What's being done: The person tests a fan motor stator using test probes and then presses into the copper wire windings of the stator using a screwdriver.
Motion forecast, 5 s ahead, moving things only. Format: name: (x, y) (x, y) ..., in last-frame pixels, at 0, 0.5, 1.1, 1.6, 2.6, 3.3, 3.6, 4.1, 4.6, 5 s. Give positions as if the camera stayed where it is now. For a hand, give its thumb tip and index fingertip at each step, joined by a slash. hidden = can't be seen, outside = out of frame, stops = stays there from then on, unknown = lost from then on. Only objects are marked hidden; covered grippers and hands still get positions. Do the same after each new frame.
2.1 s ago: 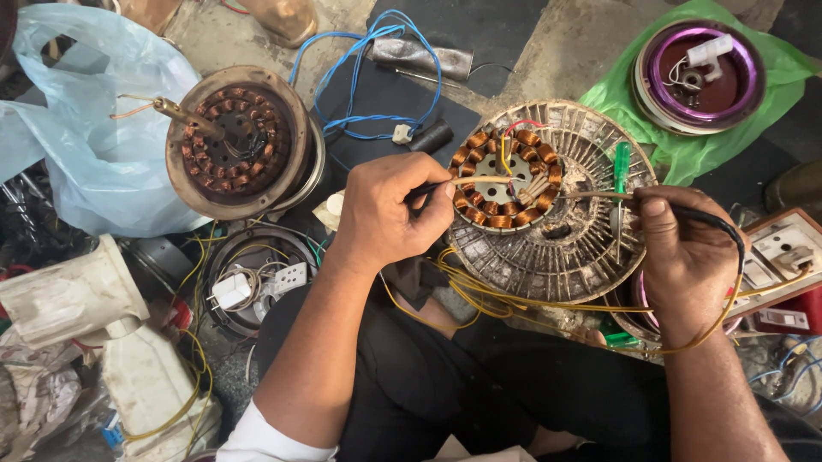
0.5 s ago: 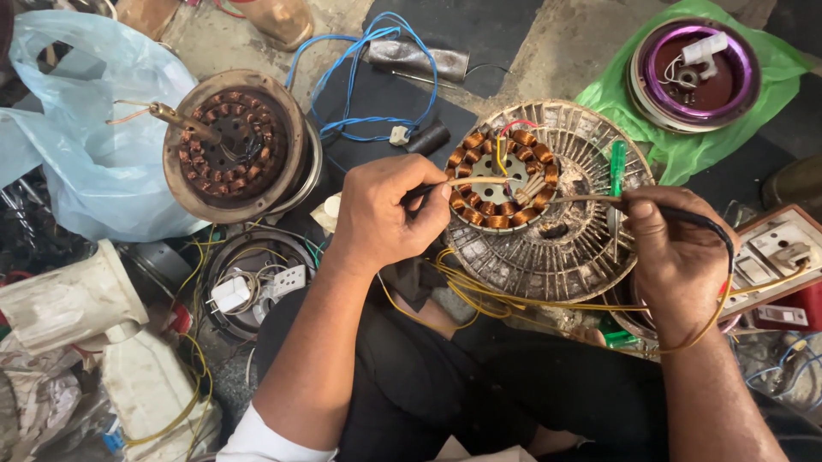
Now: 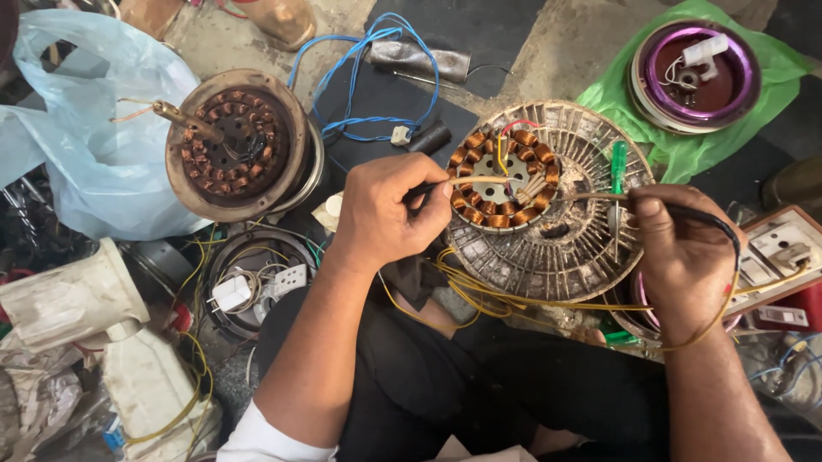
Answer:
copper-wound fan stator: (501, 177) (501, 177) (501, 177) (501, 177) (511, 186) (482, 191) (482, 191) (487, 196) (490, 199) (499, 198)
test probe with yellow lead: (447, 182) (446, 277) (409, 297) (388, 232) hidden hidden hidden hidden hidden hidden
test probe with yellow lead: (627, 198) (535, 244) (423, 301) (395, 234) hidden hidden hidden hidden hidden hidden
left hand: (446, 184)/(439, 187) (448, 300)/(452, 297) (420, 316)/(416, 310) (390, 241)/(386, 235) (512, 148)/(503, 131) (416, 130)/(474, 100) (411, 130)/(470, 100) (417, 138)/(473, 105) (423, 145)/(472, 110) (433, 160)/(464, 107)
right hand: (638, 198)/(637, 197) (551, 351)/(556, 352) (783, 282)/outside (782, 240)/(818, 233) (536, 251)/(550, 224) (513, 230)/(535, 207) (530, 223)/(534, 208) (540, 224)/(538, 214) (548, 227)/(546, 218) (571, 222)/(563, 213)

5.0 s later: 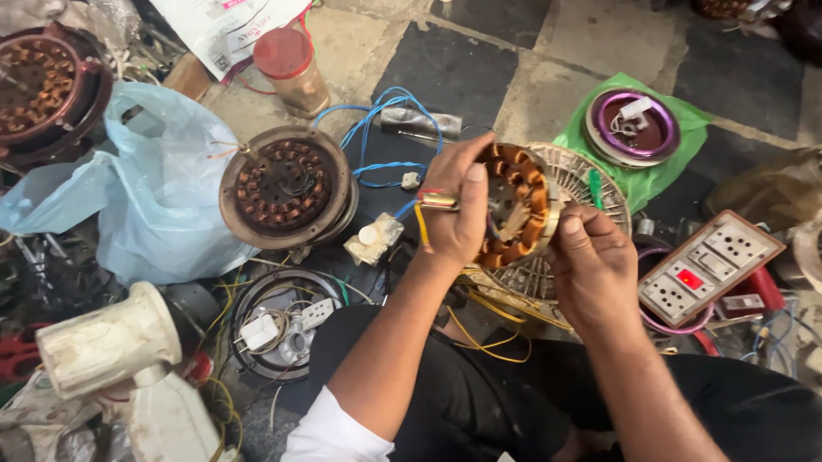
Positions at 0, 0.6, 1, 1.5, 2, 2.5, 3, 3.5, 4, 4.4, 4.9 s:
copper-wound fan stator: (514, 205) (520, 210) (516, 212) (519, 214) (515, 218) (515, 210) (515, 209) (478, 210) (481, 223) (490, 217) (409, 177)
green-handled screwdriver: (596, 190) (596, 190) (596, 190) (596, 190) (596, 190) (596, 190) (596, 190) (596, 190) (580, 204) (556, 206) (478, 179)
left hand: (477, 166)/(488, 135) (496, 174)/(500, 140) (505, 179)/(498, 141) (510, 178)/(504, 143) (508, 182)/(506, 150) (501, 176)/(502, 142) (478, 163)/(511, 154) (459, 165)/(499, 171) (478, 179)/(523, 189) (489, 185)/(525, 187) (373, 137)/(430, 138)
right hand: (570, 218)/(562, 214) (572, 225)/(559, 219) (568, 223)/(548, 216) (562, 227)/(541, 213) (561, 232)/(546, 225) (567, 228)/(546, 220) (581, 225)/(571, 221) (616, 222)/(613, 221) (574, 235)/(602, 220) (602, 226)/(602, 221) (537, 222)/(556, 198)

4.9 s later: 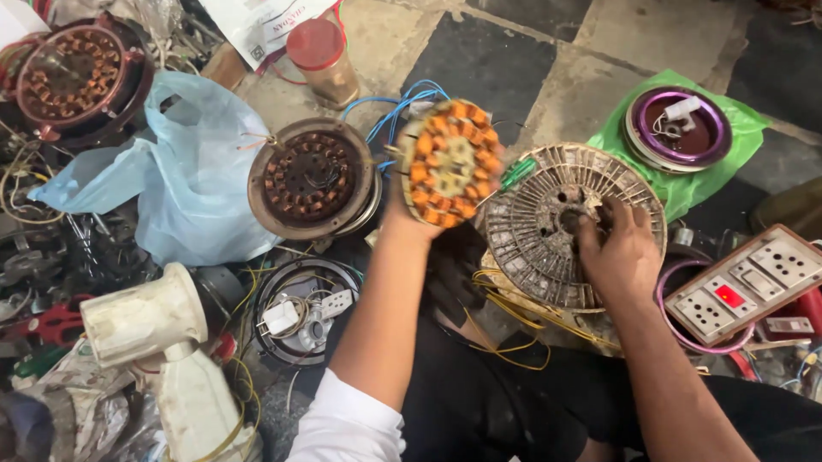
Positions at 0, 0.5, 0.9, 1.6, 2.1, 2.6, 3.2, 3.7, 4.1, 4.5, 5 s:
copper-wound fan stator: (451, 163) (448, 179) (483, 194) (494, 190) (501, 193) (504, 190) (517, 174) (520, 174) (528, 181) (519, 170) (517, 163)
green-handled screwdriver: (524, 169) (524, 168) (617, 138) (545, 194) (553, 202) (554, 201) (552, 229) (567, 236) (564, 240) (583, 242) (557, 271)
left hand: (418, 120)/(476, 124) (414, 134)/(472, 129) (466, 145)/(519, 154) (496, 154)/(529, 150) (512, 155)/(539, 153) (511, 152)/(544, 150) (476, 139)/(501, 120) (487, 139)/(492, 110) (502, 147)/(504, 113) (507, 151)/(496, 103) (512, 154)/(494, 106)
right hand: (583, 219)/(606, 195) (508, 198)/(503, 190) (611, 143)/(615, 127) (501, 176)/(512, 167) (513, 182)/(519, 183) (521, 177)/(528, 181) (569, 174)/(566, 175) (578, 183)/(571, 189) (583, 188)/(574, 186) (604, 192)/(597, 199) (567, 237)/(540, 229)

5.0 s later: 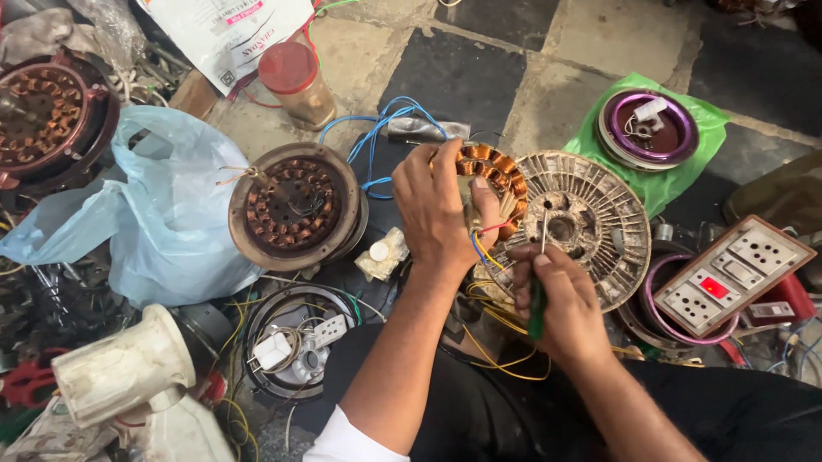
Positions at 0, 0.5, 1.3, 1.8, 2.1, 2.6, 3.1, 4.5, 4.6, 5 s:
copper-wound fan stator: (485, 193) (494, 191) (490, 192) (492, 195) (490, 194) (502, 209) (551, 222) (551, 215) (550, 217) (561, 218)
green-handled screwdriver: (537, 298) (525, 290) (524, 293) (518, 302) (516, 301) (592, 258) (579, 286) (567, 277) (567, 278) (581, 275)
left hand: (479, 183)/(456, 138) (491, 182)/(468, 137) (485, 182)/(463, 137) (489, 185)/(466, 140) (485, 187)/(463, 141) (483, 184)/(480, 150) (519, 195)/(533, 171) (537, 207)/(534, 205) (536, 209)/(534, 205) (546, 215)/(546, 205)
right hand: (542, 258)/(515, 252) (531, 243)/(512, 247) (527, 244)/(507, 250) (520, 246)/(500, 253) (519, 251)/(501, 257) (562, 225)/(576, 209) (560, 249)/(563, 230) (539, 249)/(553, 236) (539, 248)/(555, 235) (557, 250)/(568, 235)

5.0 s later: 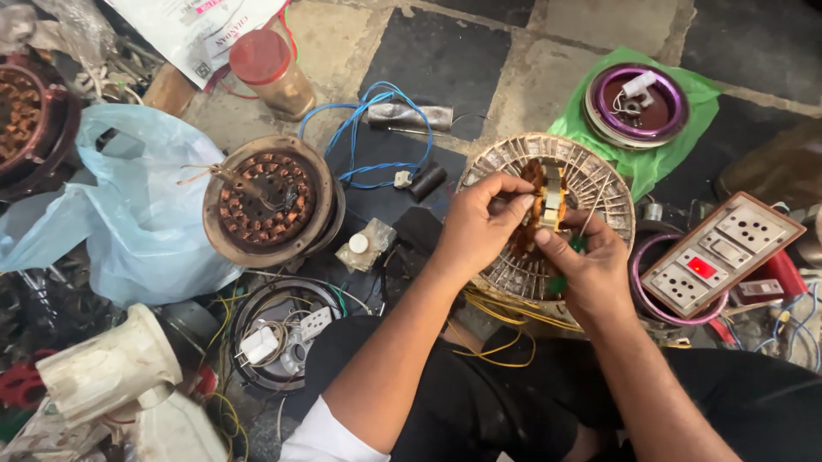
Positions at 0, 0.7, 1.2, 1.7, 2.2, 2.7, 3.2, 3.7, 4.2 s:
copper-wound fan stator: (546, 203) (553, 209) (548, 216) (550, 217) (549, 215) (548, 215) (541, 224) (540, 236) (539, 246)
green-handled screwdriver: (568, 261) (579, 261) (574, 269) (571, 269) (570, 269) (571, 269) (566, 281) (573, 277) (578, 273)
left hand: (530, 201)/(530, 190) (539, 209)/(532, 198) (535, 210)/(528, 199) (536, 210)/(530, 199) (536, 210)/(530, 197) (537, 211)/(529, 199) (532, 214)/(527, 199) (461, 252)/(453, 231) (178, 425)/(168, 419)
right hand: (542, 235)/(554, 220) (548, 249)/(559, 227) (573, 209)/(576, 211) (578, 210)/(575, 215) (578, 211)/(574, 216) (580, 212)/(576, 215) (563, 220)/(567, 218) unknown

